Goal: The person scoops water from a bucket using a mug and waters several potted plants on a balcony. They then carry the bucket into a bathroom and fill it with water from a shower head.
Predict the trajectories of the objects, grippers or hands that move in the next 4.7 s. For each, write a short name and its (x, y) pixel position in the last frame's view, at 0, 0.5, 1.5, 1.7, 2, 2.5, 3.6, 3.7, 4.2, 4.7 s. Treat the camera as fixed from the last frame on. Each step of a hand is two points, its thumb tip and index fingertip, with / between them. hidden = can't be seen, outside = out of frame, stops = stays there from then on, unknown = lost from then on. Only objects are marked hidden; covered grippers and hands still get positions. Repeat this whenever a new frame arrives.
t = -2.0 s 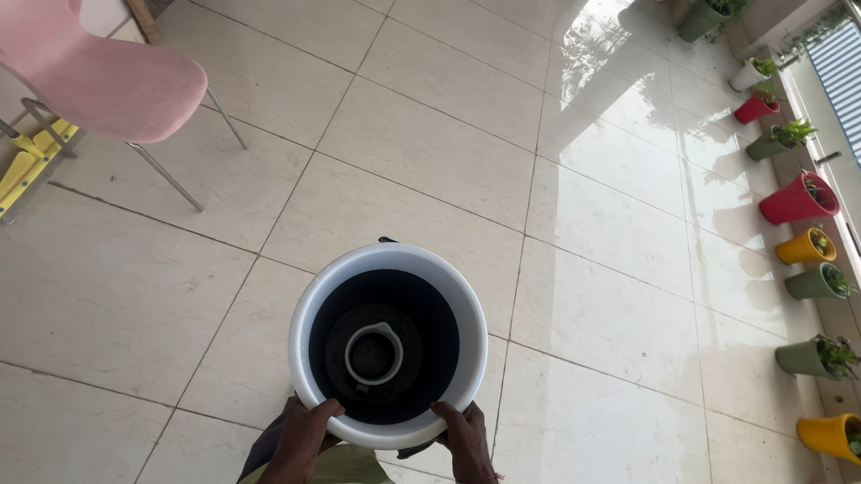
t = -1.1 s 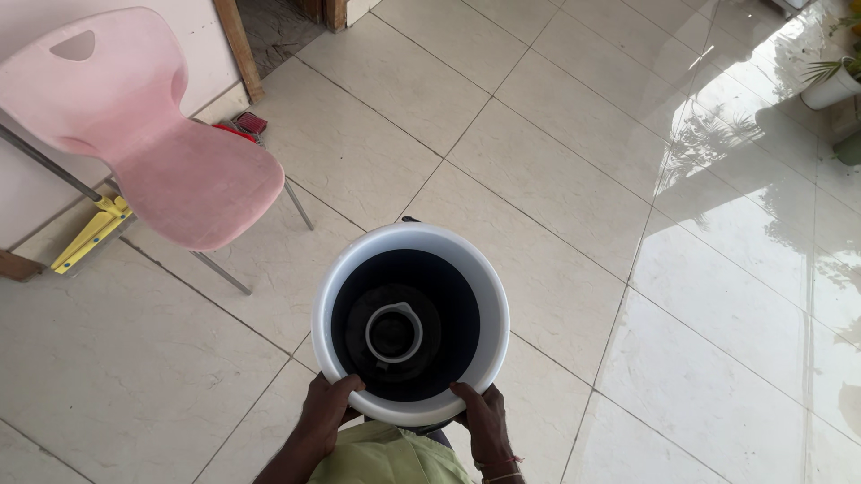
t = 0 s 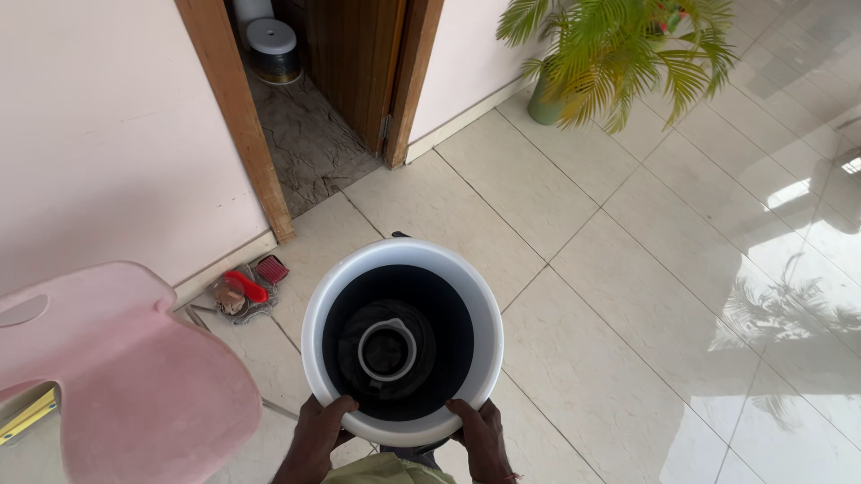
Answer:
black bucket with white rim: (402, 342) (400, 201) (325, 32) (300, 9) outside outside outside outside outside outside
black mug with white rim: (386, 351) (394, 209) (321, 38) (297, 14) (267, 5) outside outside outside outside outside
left hand: (352, 402)/(350, 399) (379, 259)/(374, 268) (317, 76)/(318, 89) (304, 52)/(304, 68) (278, 38)/(282, 52) outside/(204, 16) outside outside outside outside
right hand: (453, 399)/(456, 399) (458, 216)/(456, 225) (375, 37)/(374, 54) (355, 11)/(356, 23) (322, 1)/(327, 13) outside outside outside outside outside

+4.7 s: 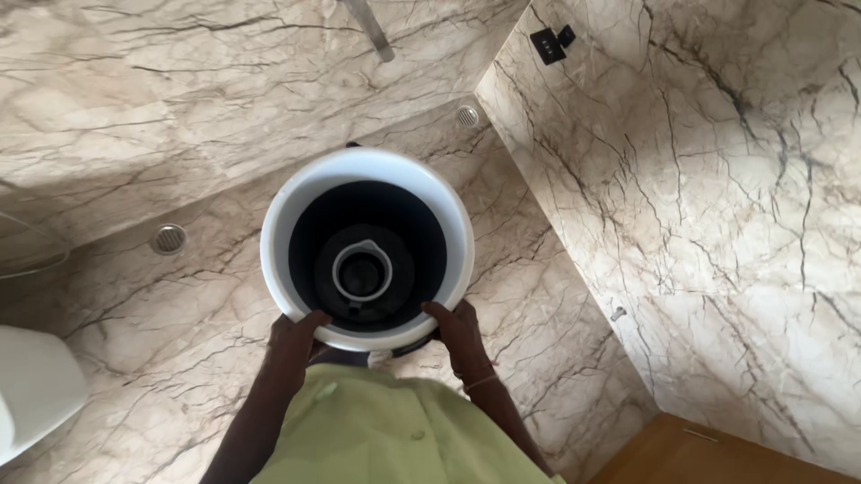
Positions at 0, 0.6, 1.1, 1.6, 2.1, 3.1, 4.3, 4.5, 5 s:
black bucket with white rim: (367, 250) (392, 167) (382, 168) (374, 161) (378, 161) (379, 150) stops
black mug with white rim: (362, 272) (385, 189) (377, 184) (369, 174) (373, 173) stops
left hand: (321, 317)/(324, 317) (358, 234)/(356, 240) (371, 222)/(362, 227) (371, 205)/(363, 208) (378, 206)/(372, 209) (379, 208)/(370, 210) outside outside outside
right hand: (427, 307)/(428, 303) (444, 218)/(445, 220) (431, 202)/(432, 202) (418, 191)/(420, 192) (421, 188)/(423, 187) (423, 168)/(429, 165) outside outside outside

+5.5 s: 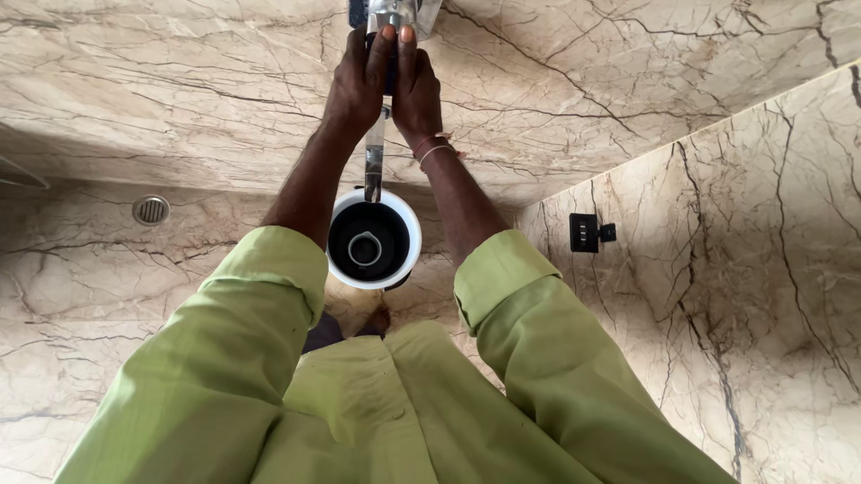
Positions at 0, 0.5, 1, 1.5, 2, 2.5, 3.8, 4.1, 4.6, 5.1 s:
left hand: (386, 48)/(383, 22) (387, 50)/(386, 20) (385, 31)/(376, 33) (385, 31)/(381, 25) (384, 34)/(380, 36) (384, 42)/(383, 23) (300, 254)/(311, 263) (312, 262)/(324, 261) (326, 254)/(334, 246) (309, 270)/(320, 266)
right hand: (409, 40)/(393, 65) (409, 39)/(392, 68) (410, 35)/(393, 67) (413, 39)/(395, 68) (403, 48)/(399, 43) (412, 42)/(391, 62) (439, 266)/(421, 286) (443, 266)/(422, 286) (448, 240)/(419, 254) (451, 271)/(429, 288)

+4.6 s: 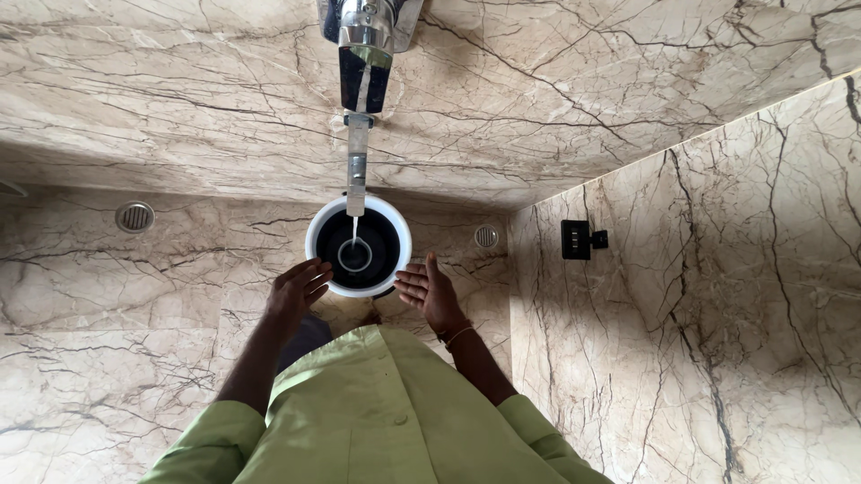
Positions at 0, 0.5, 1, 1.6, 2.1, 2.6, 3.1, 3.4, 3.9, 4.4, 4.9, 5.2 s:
left hand: (310, 269)/(319, 259) (293, 285)/(305, 279) (296, 282)/(308, 280) (297, 286)/(310, 285) (299, 287)/(311, 286) (301, 294)/(312, 293) (305, 297)/(314, 295) stops
right hand: (436, 254)/(406, 267) (439, 284)/(418, 300) (436, 291)/(417, 306) (439, 298)/(420, 313) (438, 300)/(420, 316) (437, 303)/(420, 320) stops

